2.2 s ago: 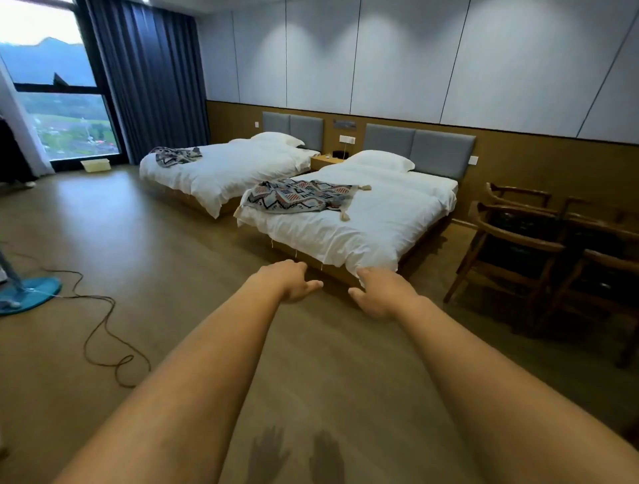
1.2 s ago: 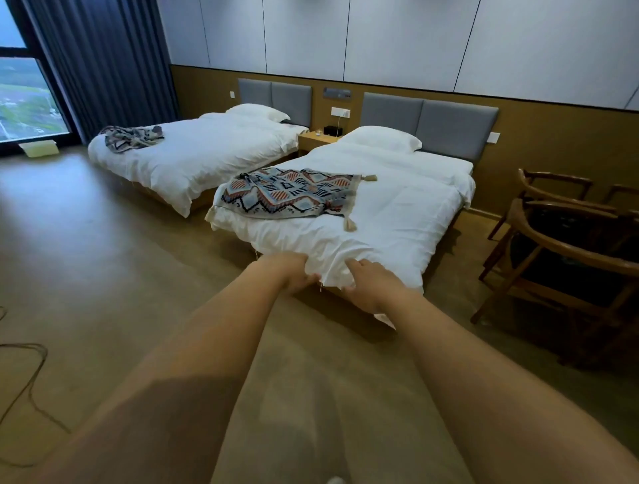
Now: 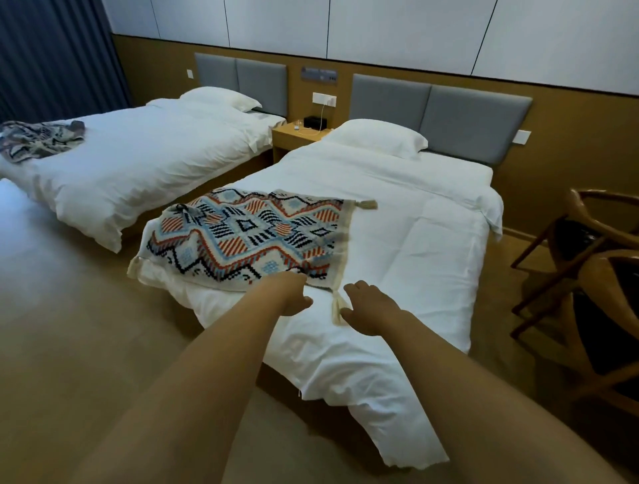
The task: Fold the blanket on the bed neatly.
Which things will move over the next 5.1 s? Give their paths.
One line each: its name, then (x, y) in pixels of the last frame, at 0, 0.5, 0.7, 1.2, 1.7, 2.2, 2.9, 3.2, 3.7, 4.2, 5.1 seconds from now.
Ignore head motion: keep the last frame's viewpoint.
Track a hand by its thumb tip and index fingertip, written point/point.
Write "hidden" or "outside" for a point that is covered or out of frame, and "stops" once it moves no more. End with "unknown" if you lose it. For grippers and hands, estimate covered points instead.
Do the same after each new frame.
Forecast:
patterned knit blanket with tassels: (250, 234) (250, 234) (250, 234) (253, 235) (248, 238) (262, 256) (276, 271) (276, 271) (270, 255) (270, 255) (308, 244)
left hand: (312, 297)/(303, 271) (313, 275)/(306, 263) (312, 273)/(306, 264) (284, 259)/(280, 257) (281, 262)/(283, 262) (306, 286)/(312, 277) (337, 315)/(347, 317) (347, 331)/(349, 321) (350, 265)/(345, 267) (343, 224)/(339, 225) (342, 204)/(337, 205)
right hand: (341, 306)/(347, 287) (328, 273)/(331, 264) (326, 271)/(328, 265) (292, 260)/(294, 256) (283, 261)/(288, 261) (323, 280)/(344, 282) (366, 315)/(372, 319) (359, 315)/(370, 321) (356, 271)/(363, 278) (349, 224)/(353, 228) (354, 211)/(361, 212)

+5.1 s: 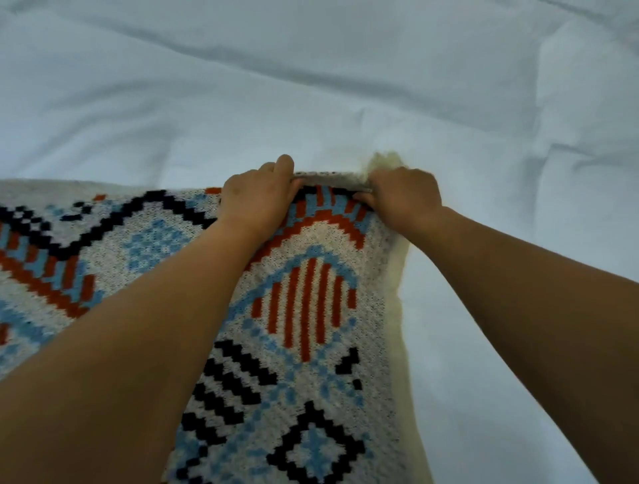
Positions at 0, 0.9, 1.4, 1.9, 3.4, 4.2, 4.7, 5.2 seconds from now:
patterned knit blanket with tassels: (230, 339) (355, 311) (270, 364) (233, 456) outside (104, 412) stops
left hand: (299, 172)/(278, 172) (424, 157)/(403, 151) (439, 297)/(433, 258) outside/(444, 465) outside outside outside outside
right hand: (350, 187)/(377, 190) (475, 178)/(493, 157) (452, 292)/(483, 259) (516, 412)/(523, 364) outside outside outside outside

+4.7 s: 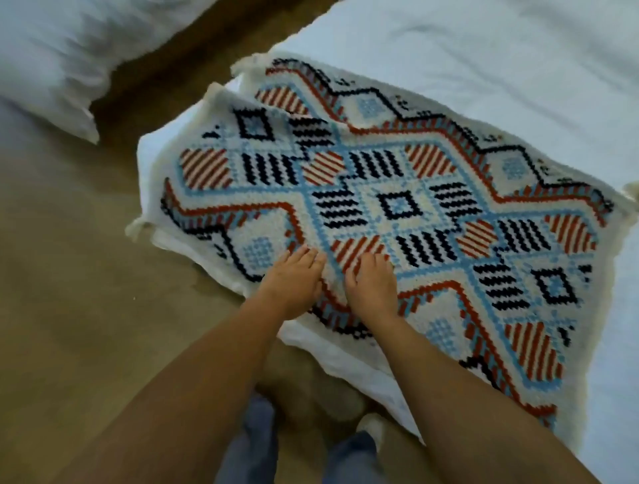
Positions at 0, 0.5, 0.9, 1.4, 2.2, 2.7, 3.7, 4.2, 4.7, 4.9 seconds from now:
patterned knit blanket with tassels: (397, 215) (397, 215) (397, 215) (393, 202) (378, 117) (365, 77) (392, 57) (410, 99) (428, 100) (445, 140)
left hand: (322, 272)/(323, 242) (239, 143)/(244, 121) (248, 56)/(255, 44) (272, 61)/(280, 49) (325, 3)/outside (321, 19)/(321, 18) (383, 36)/(389, 40) (401, 64)/(401, 66) (428, 66)/(420, 68) (459, 93)/(450, 91)
right hand: (352, 265)/(359, 262) (269, 150)/(284, 144) (275, 71)/(287, 72) (295, 64)/(305, 54) (331, 19)/(335, 18) (326, 27)/(346, 16) (376, 41)/(373, 51) (417, 85)/(408, 85) (447, 78)/(438, 75) (479, 109)/(468, 119)

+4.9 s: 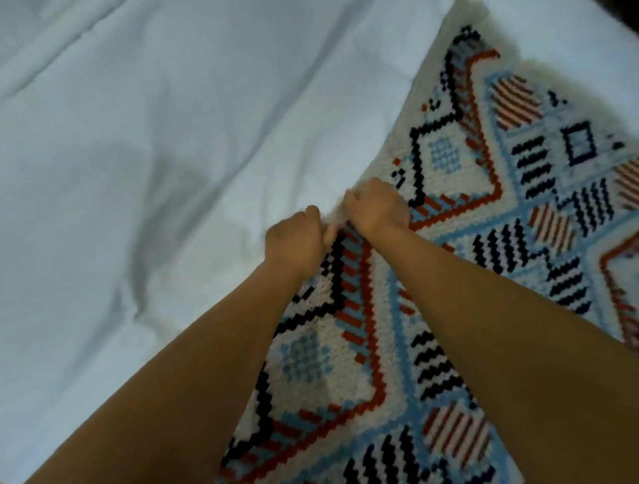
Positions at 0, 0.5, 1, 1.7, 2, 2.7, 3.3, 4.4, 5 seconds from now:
patterned knit blanket with tassels: (499, 279) (481, 231) (496, 301) (459, 362) (459, 362) (446, 354) (437, 294) stops
left hand: (334, 219)/(313, 228) (318, 161)/(314, 176) (329, 207)/(312, 193) outside outside outside outside outside outside
right hand: (354, 183)/(363, 200) (343, 135)/(347, 145) (342, 198)/(347, 188) outside outside outside outside outside outside

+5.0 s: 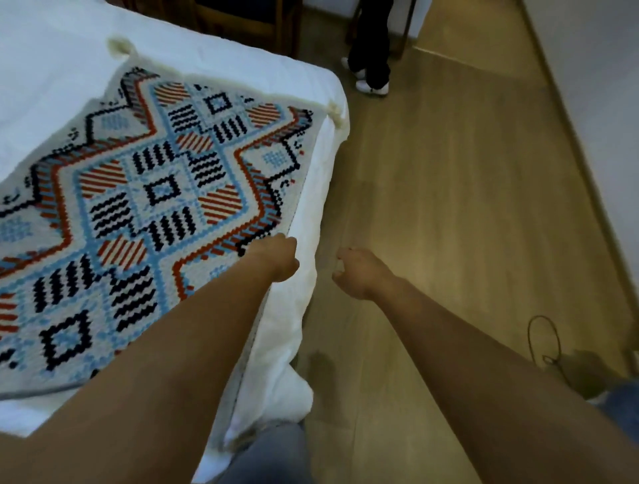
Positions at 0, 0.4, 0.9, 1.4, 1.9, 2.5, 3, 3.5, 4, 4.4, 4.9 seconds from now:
patterned knit blanket with tassels: (155, 205) (155, 205) (155, 205) (155, 205) (155, 205) (222, 192) (206, 192) (179, 222) (168, 251) (156, 273) (146, 310)
left hand: (295, 254)/(287, 242) (342, 157)/(331, 149) (324, 96)/(311, 96) (275, 63)/(266, 72) (286, 92)/(269, 105) (275, 107)/(276, 112) (276, 120)/(283, 113) (239, 186)/(252, 184) (190, 272)/(206, 267) (137, 357)/(155, 356) (118, 422)/(133, 427)
right hand: (333, 268)/(337, 257) (368, 162)/(367, 156) (344, 81)/(338, 78) (281, 46)/(273, 45) (227, 75)/(220, 77) (216, 89)/(217, 89) (196, 91)/(202, 88) (160, 136)/(171, 129) (95, 211)/(108, 202) (22, 298)/(32, 287) outside

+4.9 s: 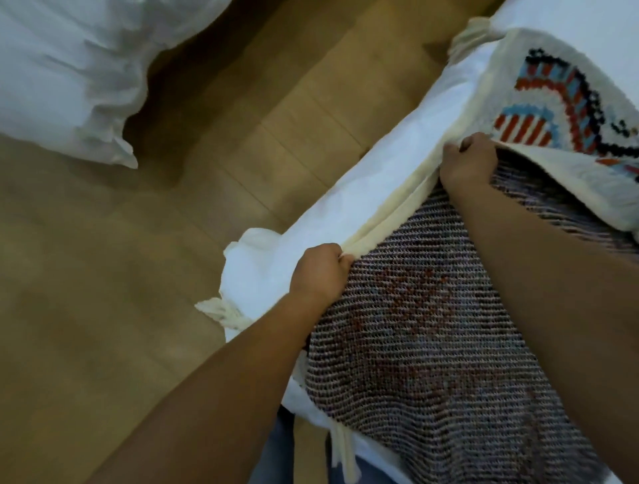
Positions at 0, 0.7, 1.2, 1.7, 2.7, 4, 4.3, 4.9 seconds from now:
patterned knit blanket with tassels: (469, 319) (481, 315) (495, 341) (492, 334) (536, 299) (612, 180) (611, 172) (610, 186)
left hand: (348, 249)/(336, 269) (346, 267)/(324, 279) (277, 339)/(257, 352) (265, 310)/(253, 313) (536, 181)/(527, 173) (555, 39)/(546, 19) (556, 23)/(512, 30) (486, 12)/(489, 9)
right hand: (454, 140)/(457, 151) (404, 185)/(417, 172) (341, 340)/(355, 309) (311, 318)/(332, 298) (506, 216)/(517, 219) (518, 22)/(511, 34) (477, 34)/(501, 39) (472, 47)/(473, 54)

